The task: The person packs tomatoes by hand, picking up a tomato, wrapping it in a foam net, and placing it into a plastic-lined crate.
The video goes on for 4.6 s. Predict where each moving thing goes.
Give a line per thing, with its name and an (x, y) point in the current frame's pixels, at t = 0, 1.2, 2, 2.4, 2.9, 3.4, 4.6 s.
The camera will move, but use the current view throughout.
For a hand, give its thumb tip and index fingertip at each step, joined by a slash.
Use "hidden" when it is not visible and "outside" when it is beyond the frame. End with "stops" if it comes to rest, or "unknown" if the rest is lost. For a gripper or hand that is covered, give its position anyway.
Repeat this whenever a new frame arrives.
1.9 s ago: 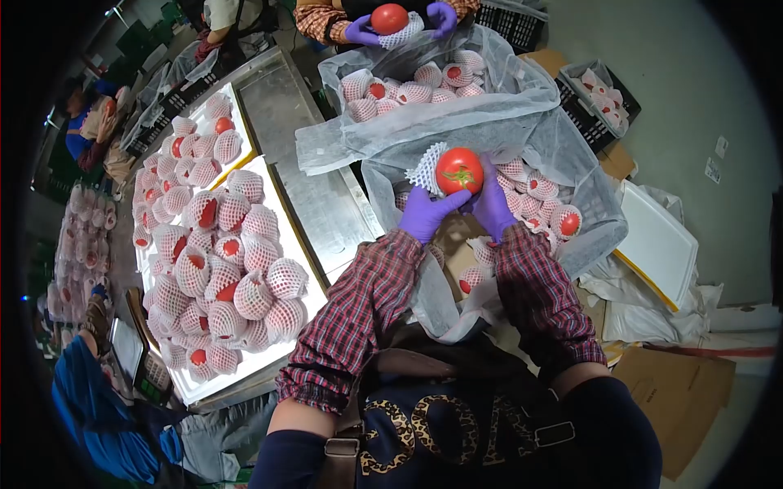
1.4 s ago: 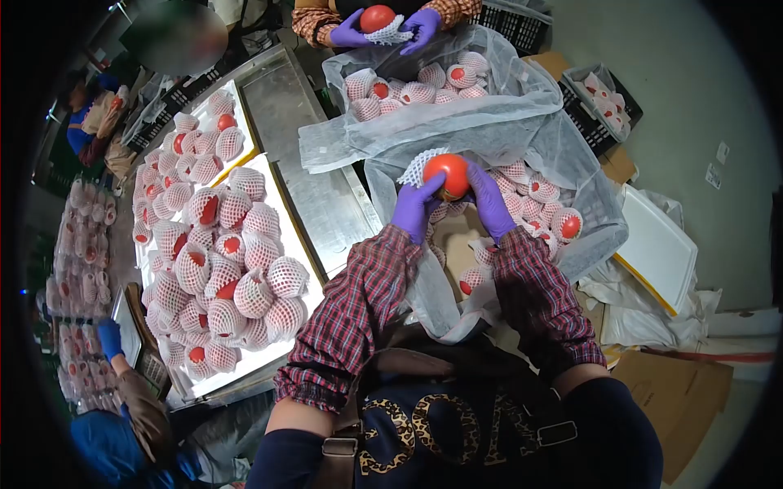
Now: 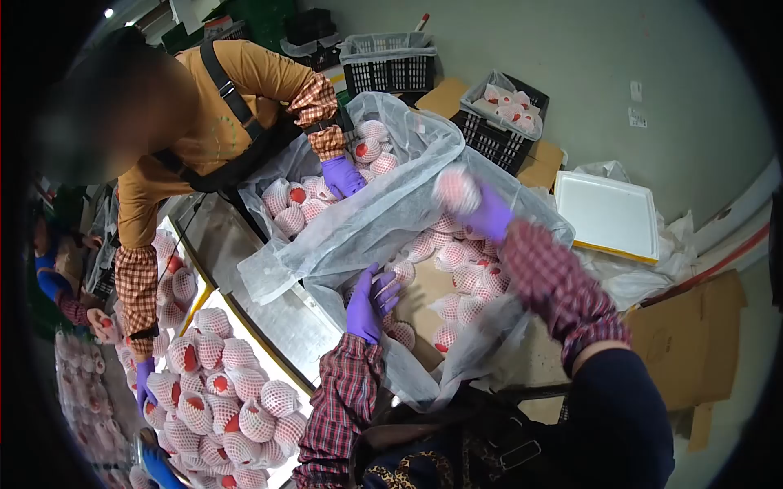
red tomato: hidden (434, 247) (363, 290) (376, 281) (381, 279) (380, 270) (383, 267)
white foam net: hidden (428, 243) (388, 282) (390, 293) (394, 306) (384, 301) (359, 274)
left hand: (365, 273)/(377, 266) (382, 277)/(390, 270) (355, 283)/(361, 267) (381, 289)/(373, 269) (356, 270)/(387, 263) (366, 273)/(379, 263) (381, 278)/(369, 258)
right hand: (460, 217)/(466, 180) (431, 265)/(441, 223) (392, 255)/(393, 233) (372, 303)/(374, 254) (391, 260)/(382, 252) (383, 291)/(380, 244) (385, 271)/(380, 247)

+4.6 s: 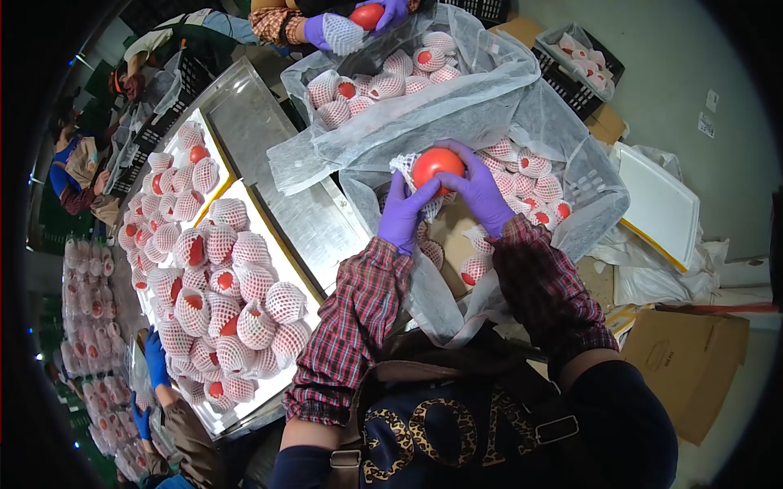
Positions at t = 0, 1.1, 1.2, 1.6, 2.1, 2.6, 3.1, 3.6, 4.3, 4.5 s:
red tomato: (438, 171) (481, 149) (531, 112) hidden hidden hidden hidden hidden hidden hidden
white foam net: (409, 174) (478, 150) (531, 112) hidden hidden hidden hidden hidden hidden hidden
red tomato: hidden hidden hidden hidden hidden hidden (533, 184) (419, 168) (418, 172) (424, 167)
white foam net: hidden hidden hidden hidden hidden hidden (533, 184) (418, 163) (440, 194) (430, 201)
left hand: (434, 182)/(422, 159) (414, 171)/(427, 168) (410, 170)/(424, 170) (406, 171)/(421, 169) (408, 170)/(426, 169) (409, 172)/(429, 172) (438, 184)/(437, 181) (427, 178)/(411, 158) (387, 162)/(433, 156) (396, 168)/(427, 171)
right hand: (441, 175)/(439, 149) (482, 158)/(482, 138) (528, 127)/(534, 100) (525, 121)/(536, 129) (521, 168)/(536, 145) (513, 176)/(528, 148) (529, 195)/(542, 157) (425, 167)/(422, 142) (438, 171)/(433, 156) (429, 179)/(426, 143)

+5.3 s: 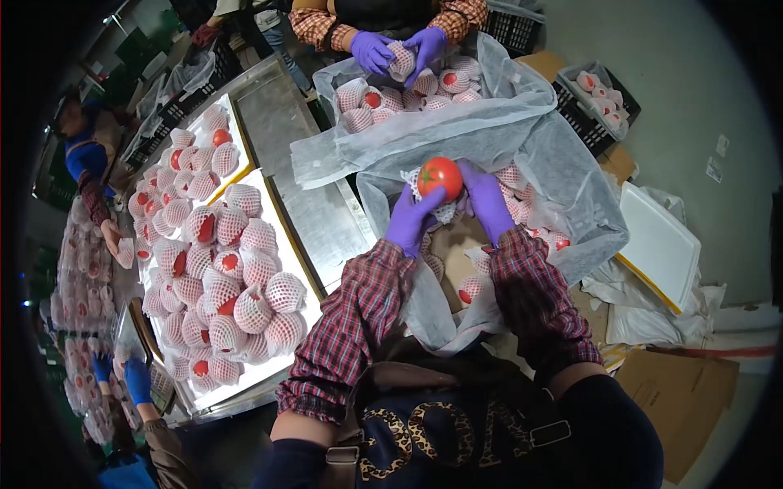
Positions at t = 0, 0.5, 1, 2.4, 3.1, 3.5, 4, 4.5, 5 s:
red tomato: (439, 180) (459, 164) (436, 183) (173, 309) (181, 305) stops
white foam net: (422, 193) (422, 190) (413, 176) (174, 305) (180, 304) stops
red tomato: hidden hidden hidden hidden hidden hidden (434, 179) (453, 189) (444, 187)
white foam net: hidden hidden hidden hidden hidden hidden (434, 179) (469, 189) (449, 212)
left hand: (440, 190)/(436, 176) (414, 185)/(416, 181) (444, 195)/(425, 172) (191, 307)/(158, 307) (466, 194)/(469, 179) (453, 191)/(457, 185) (432, 172)/(425, 163) (434, 176)/(451, 178) (417, 170)/(446, 171)
right hand: (460, 169)/(451, 181) (475, 155)/(462, 150) (460, 164)/(449, 172) (506, 234)/(508, 205) (497, 225)/(504, 197) (472, 233)/(472, 206) (439, 191)/(442, 158) (483, 162)/(467, 159) (465, 178)/(464, 167)

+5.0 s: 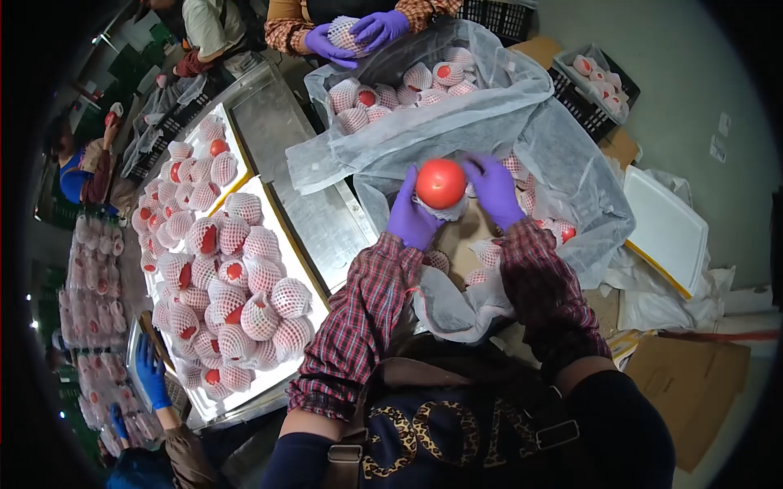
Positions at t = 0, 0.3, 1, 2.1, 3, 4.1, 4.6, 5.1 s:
red tomato: (440, 183) (441, 181) (451, 169) (447, 187) (604, 55) hidden hidden hidden
white foam net: (448, 209) (430, 208) (422, 180) (461, 211) (606, 54) hidden hidden hidden
red tomato: hidden hidden hidden hidden hidden (433, 180) (434, 179) (447, 166)
white foam net: hidden hidden hidden hidden hidden (441, 173) (465, 190) (432, 196)
left hand: (412, 168)/(442, 167) (417, 178)/(433, 179) (461, 200)/(457, 183) (427, 186)/(447, 169) (415, 175)/(432, 176) (429, 172)/(436, 169) (406, 166)/(439, 165) (419, 174)/(434, 168)
right hand: (462, 172)/(461, 161) (440, 195)/(441, 157) (477, 147)/(455, 151) (448, 186)/(431, 181) (600, 62)/(595, 56) (439, 185)/(438, 152) (462, 177)/(457, 167) (456, 165)/(454, 146)

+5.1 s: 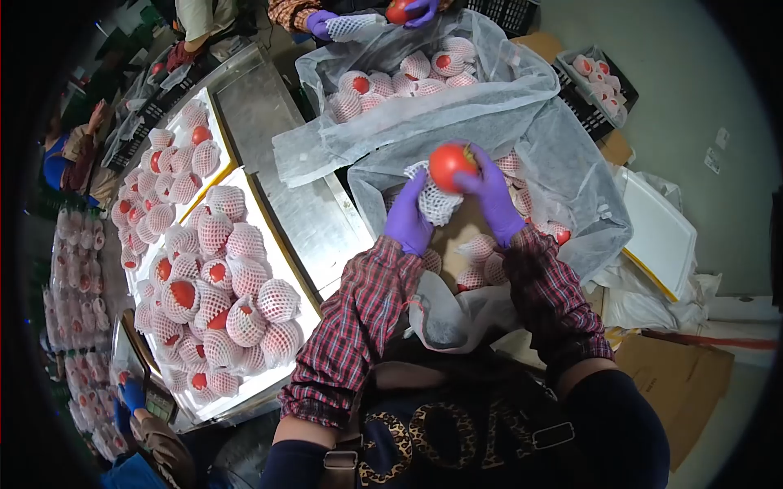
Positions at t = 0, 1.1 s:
white foam net: (433, 198) (452, 206)
left hand: (421, 174)/(436, 167) (440, 189)/(447, 181)
right hand: (464, 168)/(460, 146) (487, 147)/(469, 148)

